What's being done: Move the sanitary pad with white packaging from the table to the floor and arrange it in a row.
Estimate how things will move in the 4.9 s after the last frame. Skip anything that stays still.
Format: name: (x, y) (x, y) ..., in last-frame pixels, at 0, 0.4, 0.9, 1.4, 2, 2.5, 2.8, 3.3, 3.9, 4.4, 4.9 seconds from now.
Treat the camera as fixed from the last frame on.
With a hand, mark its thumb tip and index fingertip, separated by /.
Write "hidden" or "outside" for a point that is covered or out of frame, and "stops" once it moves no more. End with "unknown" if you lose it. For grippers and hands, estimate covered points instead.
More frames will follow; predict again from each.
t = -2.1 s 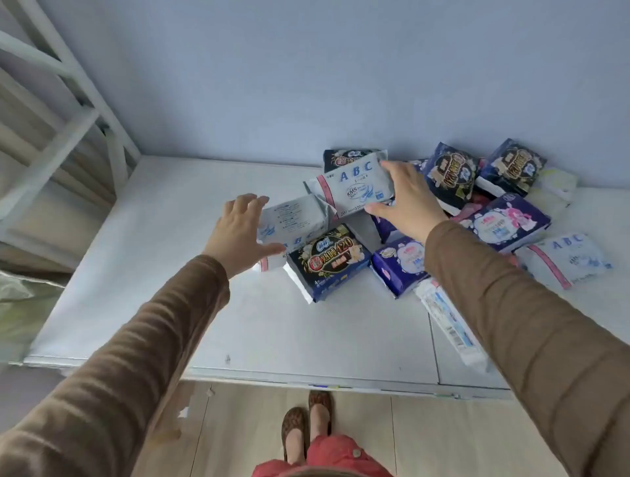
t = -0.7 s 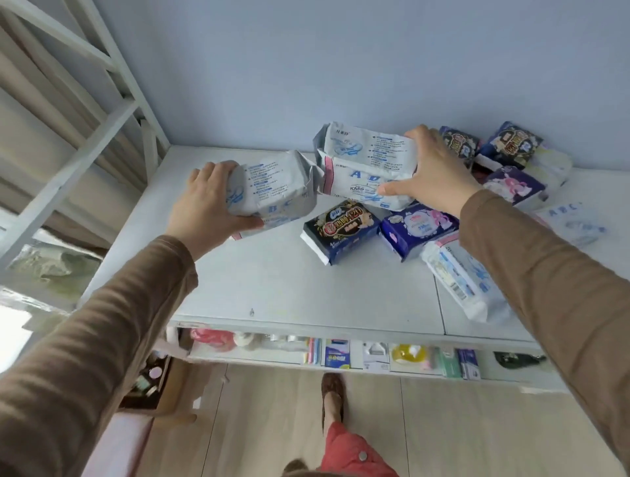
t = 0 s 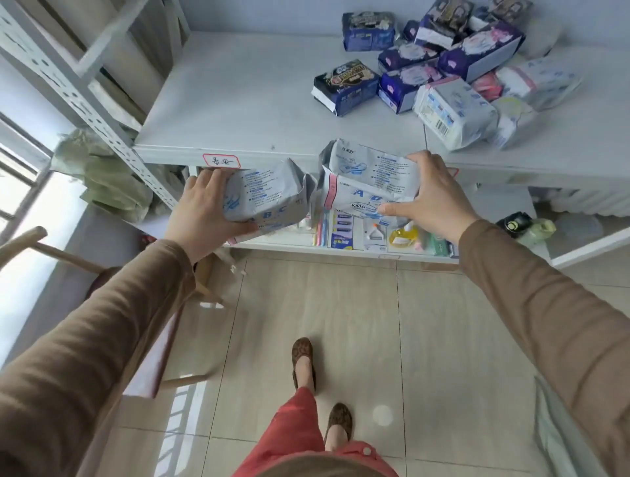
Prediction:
white ABC sanitary pad pack: (266, 197) (248, 284) (242, 305) (275, 291) (294, 275) stops
white ABC sanitary pad pack: (370, 181) (336, 283) (285, 324) (286, 318) (290, 300) (285, 294) (288, 292) stops
left hand: (256, 228)/(233, 177) (237, 309)/(224, 267) (229, 321)/(226, 293) (263, 301)/(265, 280) (283, 283)/(286, 264) (267, 284)/(263, 272) (263, 291)/(262, 281) (258, 316)/(259, 302) (267, 325)/(270, 299) (371, 277)/(369, 247) (418, 182)/(412, 157)
right hand: (379, 210)/(404, 167) (345, 310)/(365, 269) (291, 342)/(301, 314) (293, 331)/(297, 311) (298, 308)/(299, 291) (292, 303)/(294, 286) (296, 300)/(299, 283) (298, 319)/(302, 305) (330, 334)/(339, 316) (449, 290)/(453, 269) (499, 169)/(506, 154)

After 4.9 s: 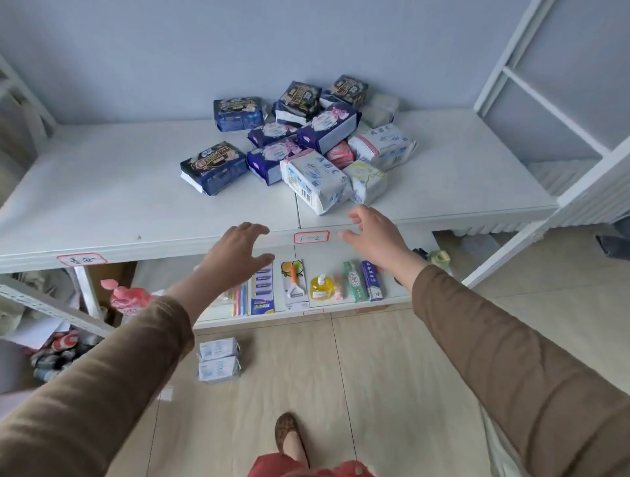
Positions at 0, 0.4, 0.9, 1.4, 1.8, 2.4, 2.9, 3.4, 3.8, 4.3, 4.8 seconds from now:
white ABC sanitary pad pack: (382, 146) (382, 146) (382, 146) (382, 146) (382, 146) (392, 149) (398, 131) (371, 155) (304, 270) (199, 378) (180, 403)
white ABC sanitary pad pack: (315, 180) (315, 180) (299, 184) (316, 175) (415, 156) (436, 168) (443, 166) (434, 204) (391, 297) (282, 408) (216, 436)
left hand: (273, 254)/(267, 229) (285, 204)/(279, 182) (283, 159)/(274, 141) (306, 121)/(299, 109) (370, 128)/(367, 117) (389, 160)/(369, 140) (401, 142)/(379, 122) (364, 178)/(343, 131) (295, 301)/(276, 252) (186, 414)/(174, 360) (169, 426)/(163, 390)
right hand: (342, 231)/(349, 215) (330, 181)/(347, 170) (300, 189)/(321, 165) (320, 164)/(330, 148) (419, 148)/(429, 134) (438, 168)/(456, 149) (444, 175)/(470, 145) (436, 226)/(465, 202) (397, 328)/(422, 286) (287, 444)/(305, 390) (222, 462)/(237, 420)

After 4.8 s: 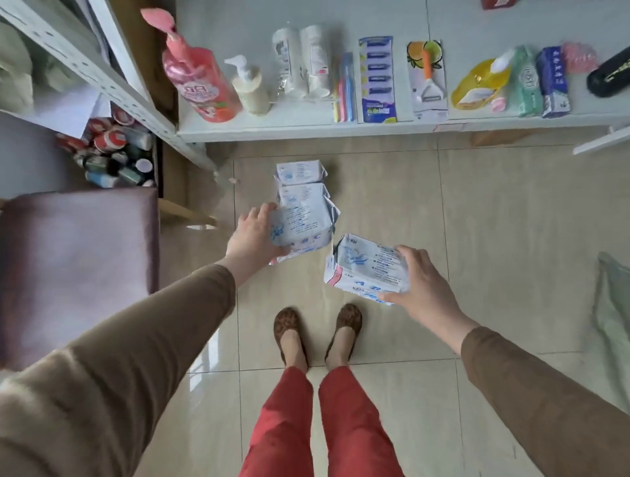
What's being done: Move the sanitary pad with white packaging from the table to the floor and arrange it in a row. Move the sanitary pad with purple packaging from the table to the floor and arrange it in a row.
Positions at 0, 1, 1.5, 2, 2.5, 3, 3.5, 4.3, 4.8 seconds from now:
white ABC sanitary pad pack: (367, 268) (321, 256) (307, 246) (306, 242) stops
left hand: (291, 250)/(274, 208) (295, 233)/(293, 209) (275, 235)/(270, 224) (280, 245)/(275, 234) (293, 237)/(289, 213) (393, 137)/(392, 75) outside outside outside
right hand: (380, 296)/(393, 252) (340, 265)/(334, 243) (327, 251)/(320, 234) (324, 255)/(327, 231) (356, 247)/(365, 228) (545, 157)/(560, 104) outside unknown

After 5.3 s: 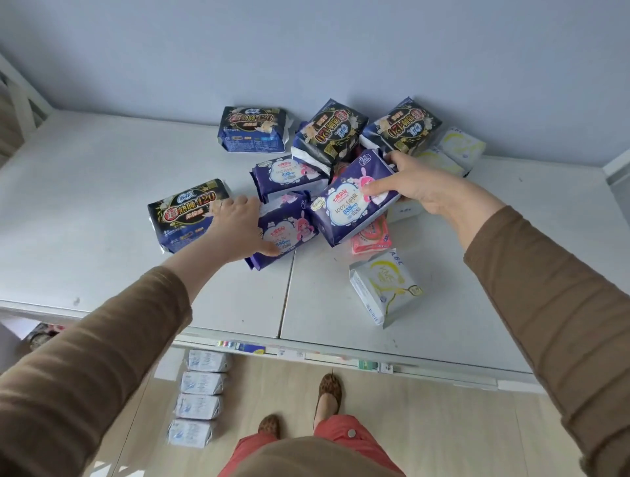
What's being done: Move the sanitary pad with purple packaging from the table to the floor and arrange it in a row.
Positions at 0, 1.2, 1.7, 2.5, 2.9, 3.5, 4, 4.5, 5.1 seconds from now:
purple sanitary pad pack: (282, 229) outside (173, 438) (250, 374) (252, 366) (247, 367) stops
purple sanitary pad pack: (354, 197) outside outside (253, 407) (248, 391) (243, 384) stops
left hand: (282, 250)/(260, 212) outside/(137, 460) (150, 452)/(157, 428) (237, 379)/(243, 365) (239, 372)/(245, 355) (228, 371)/(235, 357) (207, 405)/(214, 386) outside/(179, 456) outside/(182, 476)
right hand: (358, 195)/(368, 171) outside outside (265, 419)/(266, 403) (261, 403)/(260, 387) (256, 394)/(257, 379) (248, 420)/(252, 400) outside outside

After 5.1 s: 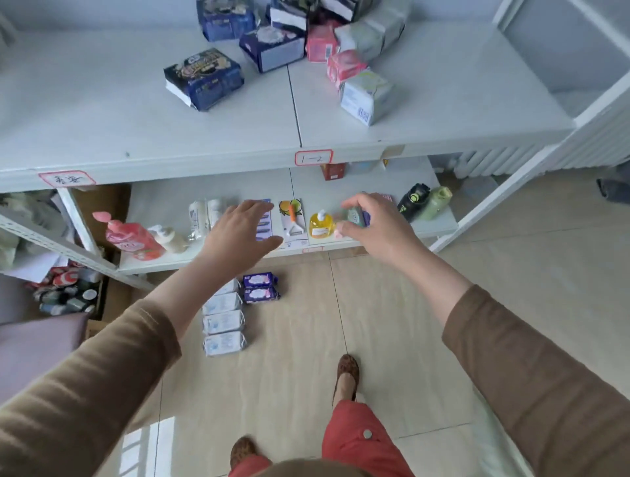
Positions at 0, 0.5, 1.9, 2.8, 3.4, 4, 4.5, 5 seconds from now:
purple sanitary pad pack: (272, 45) (272, 45) (275, 40) (249, 31) (250, 11) (261, 56) (253, 235) (229, 310)
purple sanitary pad pack: hidden hidden outside (294, 18) (297, 2) (342, 31) (347, 202) (291, 310)
black sanitary pad pack: (289, 12) (289, 12) (290, 19) (291, 57) stops
left hand: (280, 237)/(271, 204) (284, 136)/(266, 108) (273, 44)/(252, 31) (250, 50)/(225, 32) (248, 30)/(224, 12) (243, 78)/(233, 44) (236, 255)/(231, 221) (216, 322)/(215, 299)
right hand: (339, 222)/(343, 207) (339, 108)/(336, 98) outside (307, 12)/outside (306, 8)/outside (353, 45)/(360, 20) (361, 216)/(363, 186) (306, 322)/(307, 297)

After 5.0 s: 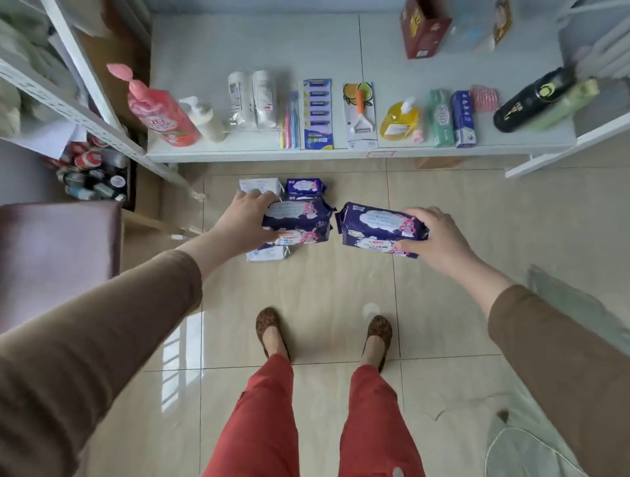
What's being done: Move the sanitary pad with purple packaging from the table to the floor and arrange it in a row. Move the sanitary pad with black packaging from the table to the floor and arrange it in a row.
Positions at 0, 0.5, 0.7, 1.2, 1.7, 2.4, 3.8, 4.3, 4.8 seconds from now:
purple sanitary pad pack: (296, 220) (307, 230) (312, 225) (309, 220) stops
purple sanitary pad pack: (382, 230) (340, 257) (332, 253) (317, 244) (306, 239) stops
left hand: (280, 234)/(277, 204) (293, 237)/(294, 218) (295, 233)/(299, 215) (297, 229)/(299, 213) (292, 225)/(294, 211) (288, 231)/(289, 217) outside outside outside
right hand: (397, 248)/(400, 216) (350, 269)/(351, 249) (342, 265)/(342, 248) (332, 252)/(327, 238) (322, 244)/(317, 231) (328, 251)/(330, 237) outside outside outside

